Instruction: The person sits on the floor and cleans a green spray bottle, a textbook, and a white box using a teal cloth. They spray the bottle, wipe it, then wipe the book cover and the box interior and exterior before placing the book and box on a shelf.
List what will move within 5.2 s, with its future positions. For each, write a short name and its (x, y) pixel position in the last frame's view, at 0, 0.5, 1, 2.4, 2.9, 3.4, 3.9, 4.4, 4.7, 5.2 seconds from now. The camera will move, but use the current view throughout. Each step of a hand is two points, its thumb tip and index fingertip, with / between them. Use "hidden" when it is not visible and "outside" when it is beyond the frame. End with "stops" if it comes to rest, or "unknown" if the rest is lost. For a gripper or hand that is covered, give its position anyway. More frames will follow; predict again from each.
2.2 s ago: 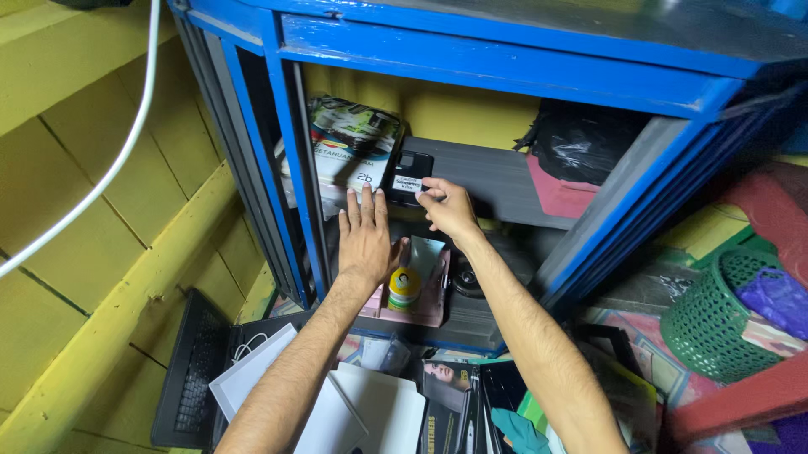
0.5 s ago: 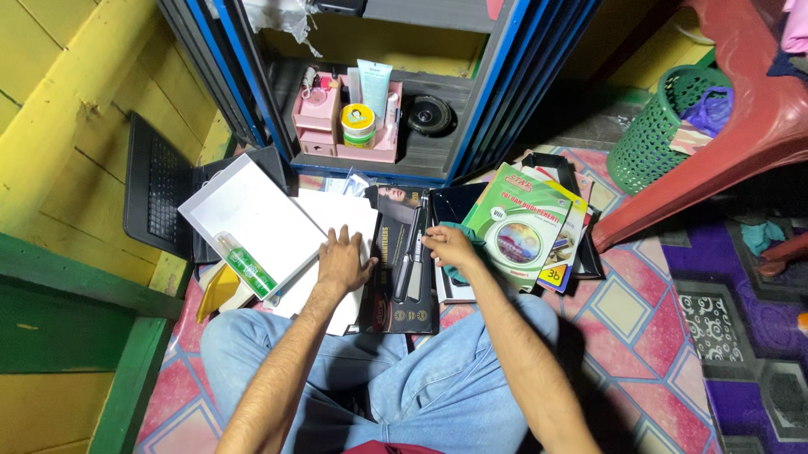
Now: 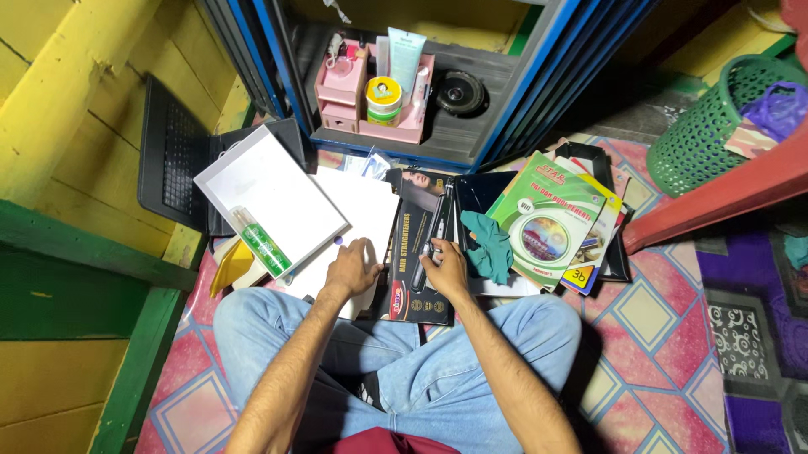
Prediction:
green spray bottle: (263, 246) (242, 224) (270, 246) (349, 240) (369, 251) (355, 264) (375, 276) (354, 270) (359, 268) (368, 262)
clear plastic bottle cap: (241, 217) (241, 217) hidden (328, 204) (352, 197) (382, 242) (397, 258) (458, 198) (451, 202) (443, 205)
shallow white box lid: (270, 199) (270, 199) (279, 191) (372, 213) (346, 210) stops
left hand: (381, 268)/(364, 239) (296, 235)/(271, 221) (274, 216)/(241, 197) (352, 210)/(328, 194) (355, 201)/(362, 186) (396, 258)/(376, 241) (414, 283)/(392, 256) (376, 266)/(356, 251) (384, 258)/(367, 264) (387, 251)/(378, 257)
right hand: (423, 257)/(434, 240) (391, 245)/(400, 224) (327, 238)/(333, 212) (394, 225)/(411, 195) (399, 243)/(370, 253) (425, 243)/(410, 232) (415, 249)/(410, 245) (451, 200)/(465, 194) (443, 210)/(457, 195) (478, 259)/(480, 213)

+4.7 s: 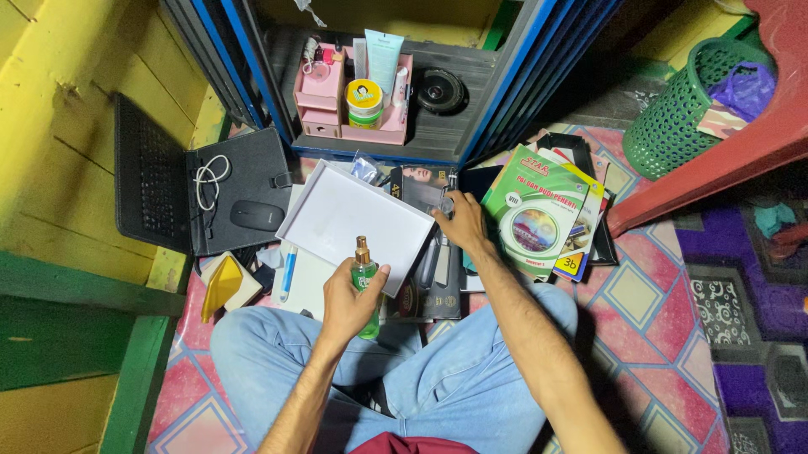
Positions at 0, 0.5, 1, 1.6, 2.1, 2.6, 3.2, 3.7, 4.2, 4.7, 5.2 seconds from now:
green spray bottle: (365, 284) (369, 277) (377, 281) (387, 272) (364, 260) (355, 228) (379, 274) (360, 239) (375, 248) (383, 271) (377, 281)
teal cloth: (471, 259) (475, 245) (470, 220) (358, 280) (356, 290) (305, 284) (316, 266) (357, 305) (369, 255) (385, 300) (382, 302)
left hand: (384, 268)/(368, 276) (387, 261)/(378, 268) (361, 249)/(372, 256) (366, 238)/(383, 229) (338, 237)/(362, 236) (346, 232)/(366, 225) (350, 240)/(374, 227) (340, 229)/(353, 226) (379, 255)/(360, 226) (391, 288)/(380, 268) (394, 301)/(401, 283)
right hand: (434, 213)/(447, 196) (473, 257)/(471, 211) (476, 213)/(477, 215) (382, 240)/(385, 238) (412, 231)/(405, 220) (363, 241)/(362, 217) (363, 228)/(364, 213) (377, 276)/(379, 261) (377, 230)/(378, 220) (403, 253)/(397, 246) (409, 245)/(396, 245)

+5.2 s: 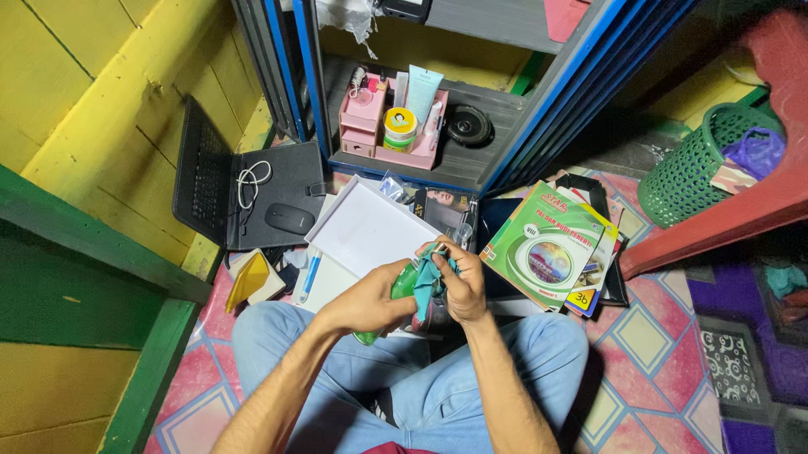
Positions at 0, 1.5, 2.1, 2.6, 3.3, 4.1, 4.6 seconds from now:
green spray bottle: (400, 285) (394, 237) (381, 234) (380, 242) (376, 238) (404, 258) (407, 293)
teal cloth: (428, 277) (400, 257) (388, 264) (406, 271) (411, 267) (430, 251) (445, 279)
left hand: (414, 305)/(422, 290) (379, 223)/(388, 213) (359, 219)/(379, 223) (358, 226)/(386, 236) (354, 214)/(378, 226) (410, 260)/(404, 229) (425, 288)/(416, 221)
right hand: (434, 256)/(421, 255) (405, 275)/(410, 242) (394, 279)/(389, 255) (396, 277)/(402, 268) (397, 268)/(402, 261) (418, 237)/(413, 234) (432, 267)/(419, 262)

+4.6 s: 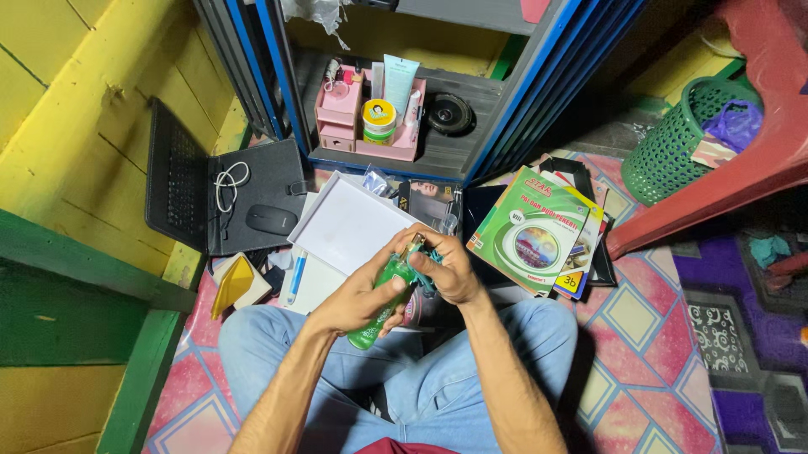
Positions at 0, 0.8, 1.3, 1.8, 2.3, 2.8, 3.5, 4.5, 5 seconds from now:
green spray bottle: (389, 288) (385, 289) (385, 290) (380, 246) (382, 265) (381, 245) (384, 243) (378, 250) (396, 264)
teal cloth: (427, 270) (445, 241) (418, 253) (400, 238) (395, 253) (399, 314) (437, 274) (443, 270) (443, 268)
left hand: (407, 281)/(394, 214) (414, 304)/(395, 222) (413, 301)/(394, 232) (378, 239)/(399, 242) (366, 252)/(388, 254) (374, 231)/(377, 229) (394, 253)/(382, 231) (397, 251)/(383, 237) (414, 256)/(388, 240)
right hand: (412, 259)/(400, 255) (452, 226)/(437, 225) (424, 236)/(417, 244) (399, 240)/(402, 237) (393, 246)/(397, 245) (395, 305)/(396, 303) (440, 265)/(437, 263) (452, 255)/(447, 254) (452, 254)/(447, 253)

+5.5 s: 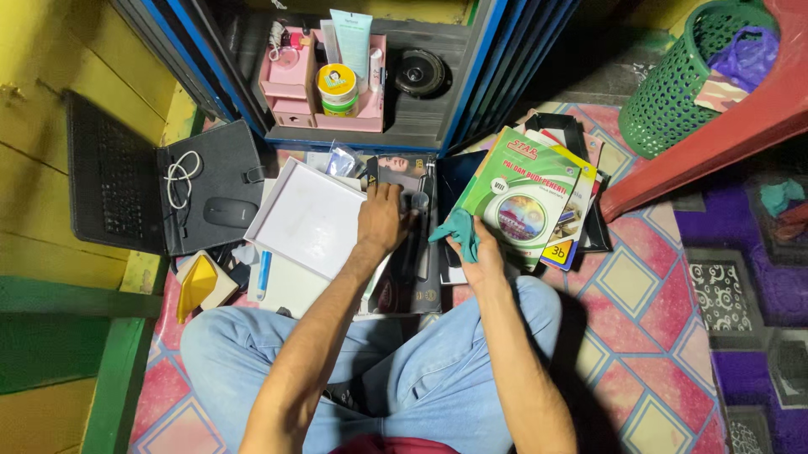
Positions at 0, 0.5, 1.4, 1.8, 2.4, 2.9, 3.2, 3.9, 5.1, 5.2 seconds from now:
clear plastic bottle cap: (420, 201) (422, 199) (345, 258) (343, 270) (337, 273) (332, 275) (351, 262) (356, 257) (348, 290) (347, 291)
teal cloth: (456, 233) (450, 240) (381, 270) (371, 284) (383, 287) (401, 247) (375, 264) (383, 259) (372, 309) (373, 300)
left hand: (415, 214)/(397, 191) (428, 203)/(414, 192) (364, 249)/(365, 241) (353, 250)/(363, 256) (369, 289)/(359, 271) (351, 257)/(350, 242) (366, 254)/(375, 245) (360, 256)/(382, 246) (349, 279)/(372, 280) (351, 282)/(377, 281)
right hand: (476, 217)/(463, 214) (463, 224)/(451, 223) (391, 269)/(380, 250) (375, 283)/(365, 263) (389, 281)/(381, 267) (418, 245)/(419, 222) (384, 258)/(390, 246) (390, 250)/(398, 241) (373, 302)/(380, 293) (378, 291)/(385, 282)

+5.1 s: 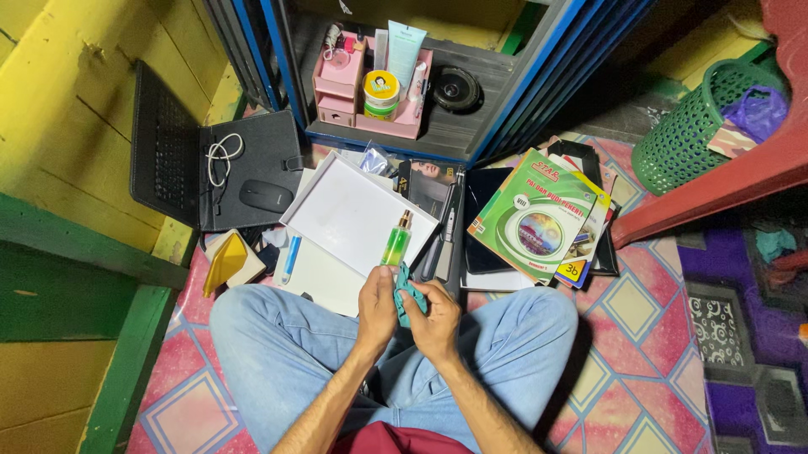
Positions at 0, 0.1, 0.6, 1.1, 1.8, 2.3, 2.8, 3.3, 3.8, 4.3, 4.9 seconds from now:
green spray bottle: (396, 245) (396, 245) (396, 245) (396, 245) (396, 245) (415, 240) (454, 237) (449, 243) (410, 236) (420, 233) (433, 251)
clear plastic bottle cap: (391, 274) (390, 275) (386, 279) (381, 283) (410, 270) (467, 238) (453, 240) (445, 230) (437, 235) (435, 243) (437, 261)
teal cloth: (408, 295) (410, 287) (417, 267) (485, 212) (483, 221) stops
left hand: (382, 268)/(400, 273) (383, 271)/(404, 275) (399, 273)/(413, 285) (391, 277)/(395, 282) (424, 283)/(401, 257) (409, 249)/(384, 230) (418, 251)/(413, 223) (431, 269)/(419, 226) (429, 272)/(413, 223) (426, 275)/(410, 229) (432, 295)/(421, 257)
right hand: (402, 292)/(408, 285) (409, 282)/(415, 274) (420, 263)/(424, 254) (484, 206)/(491, 195) (413, 273)/(406, 266) (475, 232)/(473, 234) (461, 235)/(453, 225) (456, 238)/(456, 213) (448, 244)/(448, 219) (442, 252)/(443, 228) (428, 284)/(428, 262)

